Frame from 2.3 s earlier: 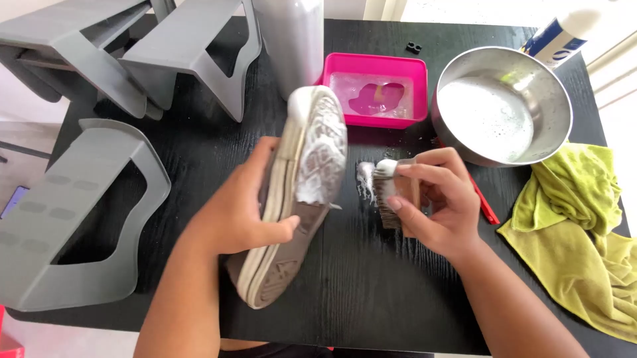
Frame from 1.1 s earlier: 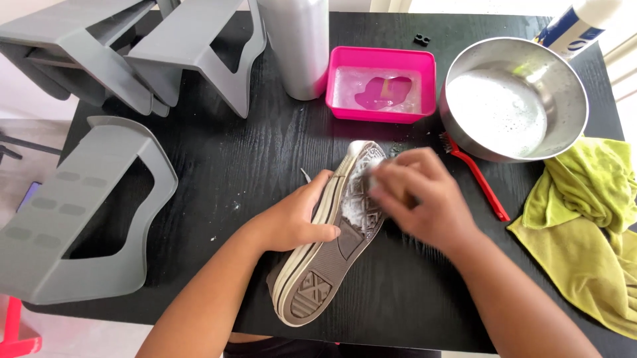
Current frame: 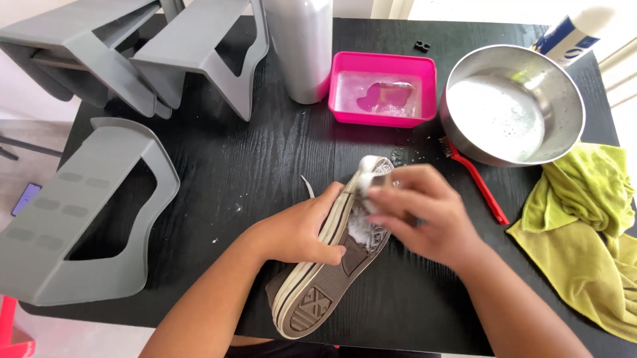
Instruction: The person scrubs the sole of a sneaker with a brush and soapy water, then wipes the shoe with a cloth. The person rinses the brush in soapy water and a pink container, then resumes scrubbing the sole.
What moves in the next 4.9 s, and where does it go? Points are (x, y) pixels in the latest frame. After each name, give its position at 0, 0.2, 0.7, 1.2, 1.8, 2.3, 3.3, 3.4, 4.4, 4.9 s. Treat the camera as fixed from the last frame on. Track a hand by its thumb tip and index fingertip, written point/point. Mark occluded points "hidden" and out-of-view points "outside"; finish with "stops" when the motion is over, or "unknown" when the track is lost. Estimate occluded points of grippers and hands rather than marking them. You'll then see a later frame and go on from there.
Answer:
wooden scrub brush: (376, 196) (407, 165) (402, 176) (387, 201) (411, 168) (400, 175) (375, 207) (393, 184) (383, 208) (368, 217)
right hand: (373, 214)/(371, 193) (394, 171)/(395, 151) (389, 188)/(393, 170) (370, 219)/(368, 196) (396, 176)/(398, 154) (386, 189)/(387, 171) (369, 223)/(368, 210) (382, 196)/(381, 181) (372, 223)/(384, 220) (359, 234)/(360, 219)

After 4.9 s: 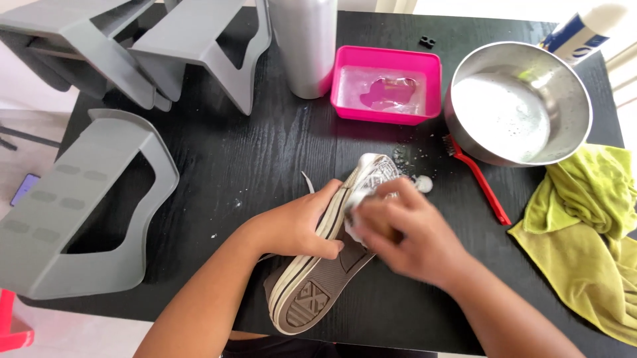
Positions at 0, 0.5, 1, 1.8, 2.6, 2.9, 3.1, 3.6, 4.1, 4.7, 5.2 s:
wooden scrub brush: (368, 216) (394, 186) (416, 166) (410, 170) (406, 177) (405, 174) (376, 208) (387, 194) (416, 167) (387, 198) (375, 215)
right hand: (359, 233)/(361, 218) (383, 196)/(395, 192) (400, 171)/(402, 149) (399, 176)/(399, 161) (396, 187)/(395, 170) (395, 184)/(394, 164) (368, 228)/(366, 209) (379, 203)/(379, 187) (404, 172)/(403, 151) (375, 214)/(375, 189) (367, 222)/(362, 206)

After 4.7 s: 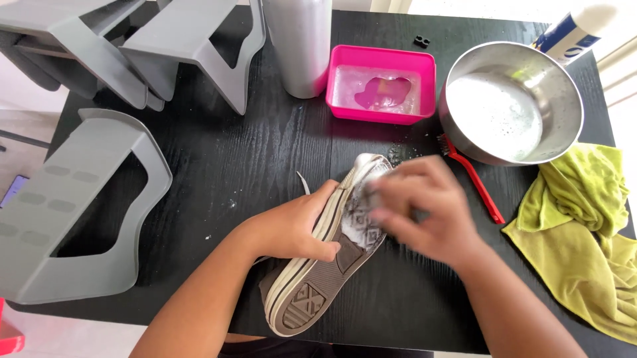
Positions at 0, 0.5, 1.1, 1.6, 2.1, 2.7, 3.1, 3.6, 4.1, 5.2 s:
wooden scrub brush: (384, 197) (372, 214) (395, 184) (364, 218) (402, 181) (387, 192) (385, 192) (367, 217) (392, 186) (368, 211)
right hand: (372, 213)/(373, 188) (364, 221)/(359, 205) (381, 193)/(385, 179) (357, 234)/(352, 220) (389, 188)/(387, 171) (374, 206)/(379, 189) (376, 204)/(392, 204) (360, 230)/(360, 219) (381, 190)/(389, 181) (364, 224)/(353, 205)

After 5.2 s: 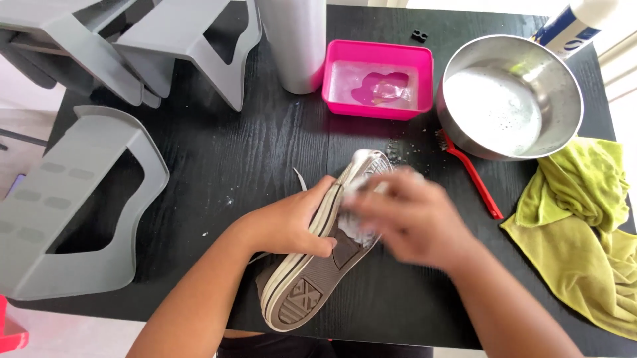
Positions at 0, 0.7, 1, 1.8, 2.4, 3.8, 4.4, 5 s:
wooden scrub brush: (362, 206) (407, 158) (403, 155) (405, 172) (371, 205) (391, 177) (355, 209) (391, 176)
right hand: (358, 219)/(347, 200) (394, 163)/(390, 142) (394, 160)/(393, 134) (394, 176)/(398, 143) (359, 217)/(355, 199) (382, 193)/(378, 163) (358, 227)/(347, 203) (382, 191)/(379, 161)

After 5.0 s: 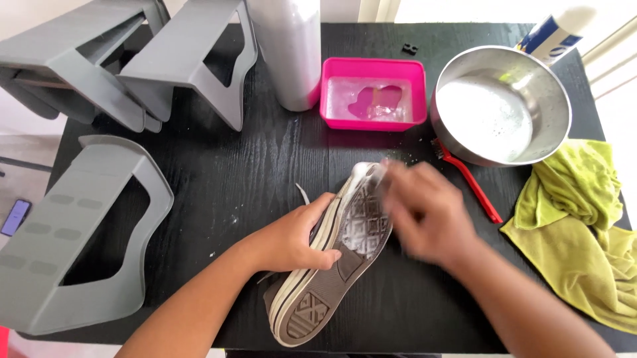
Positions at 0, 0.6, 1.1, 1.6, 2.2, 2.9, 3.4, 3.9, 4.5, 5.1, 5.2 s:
wooden scrub brush: (393, 189) (368, 212) (382, 202) (396, 183) (363, 227) (408, 171) (393, 188) (368, 222) (383, 203) (392, 189) (365, 226)
left hand: (338, 259)/(348, 216) (334, 255)/(344, 210) (335, 257)/(347, 215) (336, 260)/(349, 216) (337, 255)/(345, 213) (337, 258)/(348, 216) (340, 259)/(339, 199) (334, 258)/(340, 207) (338, 258)/(345, 216) stops
right hand: (385, 205)/(381, 175) (368, 231)/(360, 213) (374, 212)/(376, 210) (388, 196)/(380, 173) (363, 254)/(351, 232) (394, 177)/(390, 155) (381, 205)/(382, 193) (367, 246)/(362, 239) (373, 216)/(371, 206) (381, 200)/(398, 210) (360, 250)/(353, 231)

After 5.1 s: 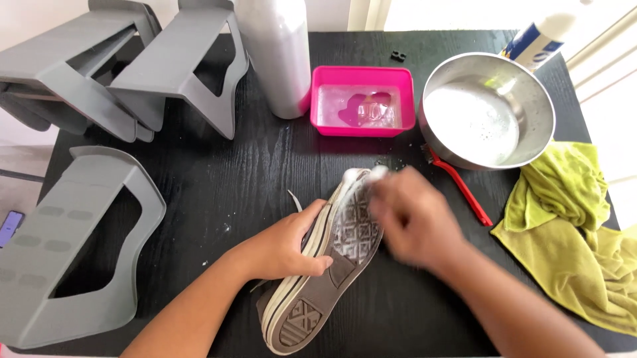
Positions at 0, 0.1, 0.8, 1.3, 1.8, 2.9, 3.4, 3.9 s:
brown-soled sneaker: (322, 262) (322, 261) (326, 266) (328, 266) (327, 260) (322, 263) (271, 221) (257, 226)
wooden scrub brush: (382, 194) (356, 231) (432, 223) (477, 263) stops
crumpled lime-green cloth: (560, 187) (560, 187) (560, 187) (560, 187) (542, 185) (553, 186) (604, 221) (382, 288)
left hand: (326, 260)/(337, 218) (326, 260)/(335, 217) (326, 261)/(334, 217) (332, 263)/(340, 210) (330, 260)/(338, 213) (328, 260)/(339, 207) (245, 224)/(271, 173) (230, 225)/(274, 175)
right hand: (370, 206)/(387, 215) (351, 255)/(344, 237) (431, 236)/(447, 188) (477, 273)/(515, 243) (537, 187)/(560, 172) (548, 205)/(603, 187) (609, 240)/outside (401, 296)/(400, 282)

